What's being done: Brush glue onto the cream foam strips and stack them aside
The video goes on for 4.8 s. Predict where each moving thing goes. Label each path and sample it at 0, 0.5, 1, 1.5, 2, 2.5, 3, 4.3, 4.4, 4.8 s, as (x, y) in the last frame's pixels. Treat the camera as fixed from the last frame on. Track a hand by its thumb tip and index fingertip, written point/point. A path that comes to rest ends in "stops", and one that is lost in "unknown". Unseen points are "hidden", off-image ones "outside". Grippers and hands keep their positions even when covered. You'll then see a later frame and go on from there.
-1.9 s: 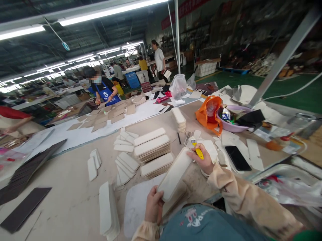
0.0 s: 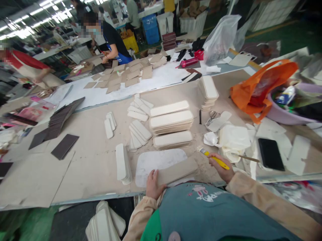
yellow-handled glue brush: (213, 159) (210, 172) (200, 181) (207, 182) (212, 183) (209, 186) (204, 165) (181, 174) (176, 175) (168, 178)
beige backing strip: (176, 171) (176, 173) (173, 176) (169, 177) (166, 202) (176, 199) (175, 180) (168, 182) stops
left hand: (165, 185)/(158, 170) (165, 187)/(159, 171) (163, 179)/(160, 171) (158, 177)/(158, 176) (156, 195)/(160, 196) (157, 200)/(160, 204) (159, 185)/(162, 186) (165, 188)/(159, 172) stops
right hand: (210, 159)/(208, 158) (207, 175)/(204, 172) (198, 183)/(197, 181) (202, 181)/(202, 178) (204, 181)/(207, 179) (201, 191)/(206, 185) (196, 166)/(201, 165) (182, 173)/(180, 174) (177, 175)/(175, 175) (168, 176)/(167, 177)

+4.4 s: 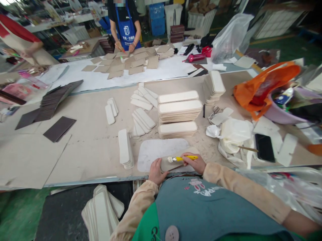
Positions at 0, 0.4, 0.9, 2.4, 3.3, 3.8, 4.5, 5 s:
yellow-handled glue brush: (183, 159) (174, 161) (182, 158) (178, 165) (208, 154) (187, 164) (177, 162) (187, 156)
right hand: (184, 158)/(181, 159) (174, 160)/(172, 161) (181, 157)/(179, 158) (179, 165)/(177, 165) (205, 155)/(202, 152) (187, 166)/(183, 164) (177, 162)/(174, 163) (187, 155)/(185, 156)

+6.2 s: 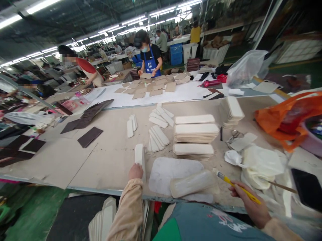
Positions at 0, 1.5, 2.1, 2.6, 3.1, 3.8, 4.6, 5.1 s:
yellow-handled glue brush: (237, 187) (237, 177) (245, 188) (230, 178) (219, 172) (219, 171) (222, 175) (249, 169)
cream foam strip: (139, 155) (204, 182) (219, 204) (199, 189) (192, 183) (192, 183) (194, 183) (216, 179)
left hand: (141, 166)/(140, 168) (195, 193)/(195, 195) (208, 215)/(203, 201) (186, 193)/(182, 188) (177, 185)/(175, 184) (177, 185)/(175, 183) (178, 186)/(177, 178) (209, 183)/(207, 173)
right hand: (236, 187)/(233, 183) (238, 177)/(237, 180) (235, 189)/(243, 189) (219, 180)/(226, 179) (211, 174)/(216, 174) (211, 172)/(215, 172) (214, 178)/(219, 176) (238, 174)/(247, 172)

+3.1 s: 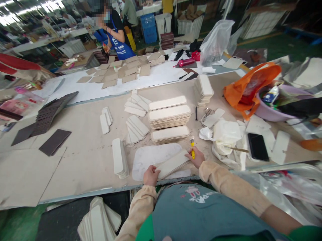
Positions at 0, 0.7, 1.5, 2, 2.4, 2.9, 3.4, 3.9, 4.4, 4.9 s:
yellow-handled glue brush: (193, 150) (193, 149) (196, 152) (211, 144) (228, 128) (238, 118) (251, 111) (258, 112) (260, 114) (267, 116)
cream foam strip: (172, 165) (172, 164) (173, 165) (188, 158) (197, 154) (204, 147) (212, 145) (218, 143) (220, 146) (226, 149)
left hand: (158, 171)/(156, 170) (158, 171)/(157, 169) (159, 171)/(158, 164) (182, 163)/(181, 155) (194, 153)/(193, 153) (202, 146)/(202, 145) (208, 143)/(212, 144) (211, 159)/(211, 150) (215, 161)/(216, 155) (219, 162)/(219, 158)
right hand: (186, 154)/(190, 153) (187, 152)/(190, 151) (189, 156)/(193, 154) (201, 151)/(210, 147) (216, 137)/(227, 132) (225, 125)/(235, 122) (236, 117)/(247, 115) (245, 116)/(254, 116) (248, 118)/(257, 117) (255, 120)/(264, 119)

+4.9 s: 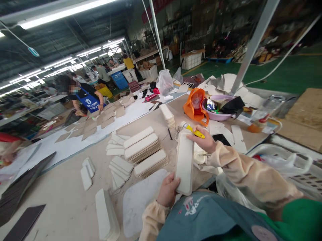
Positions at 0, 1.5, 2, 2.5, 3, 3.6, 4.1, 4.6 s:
yellow-handled glue brush: (193, 131) (173, 150) (163, 150) (178, 154) (182, 168) (189, 178) (159, 203) (152, 208)
cream foam strip: (185, 163) (155, 164) (150, 162) stops
beige backing strip: hidden (161, 192) (161, 192) (161, 192) (163, 193) (165, 194) (160, 205) (158, 203)
left hand: (180, 179)/(184, 174) (137, 173)/(135, 172) (134, 167)/(132, 167) (138, 192)/(136, 188) (159, 219)/(150, 200) (159, 219)/(151, 197) (156, 225)/(145, 205) (154, 221)/(147, 207)
right hand: (187, 136)/(194, 133) (166, 154)/(173, 152) (158, 151)/(163, 151) (175, 155)/(178, 156) (180, 167)/(182, 170) (189, 178)/(188, 179) (158, 204)/(160, 207) (150, 209)/(152, 213)

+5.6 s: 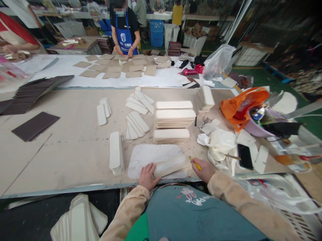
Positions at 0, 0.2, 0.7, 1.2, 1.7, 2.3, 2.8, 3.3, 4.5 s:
yellow-handled glue brush: (195, 163) (184, 171) (167, 174) (183, 166) (177, 165) (195, 165) (175, 168) (173, 169) (199, 163)
right hand: (191, 163)/(190, 164) (183, 171)/(183, 172) (166, 174)/(164, 177) (180, 168)/(179, 170) (175, 165)/(174, 167) (192, 166)/(190, 166) (174, 170)/(172, 171) (171, 170)/(170, 172) (196, 163)/(193, 162)

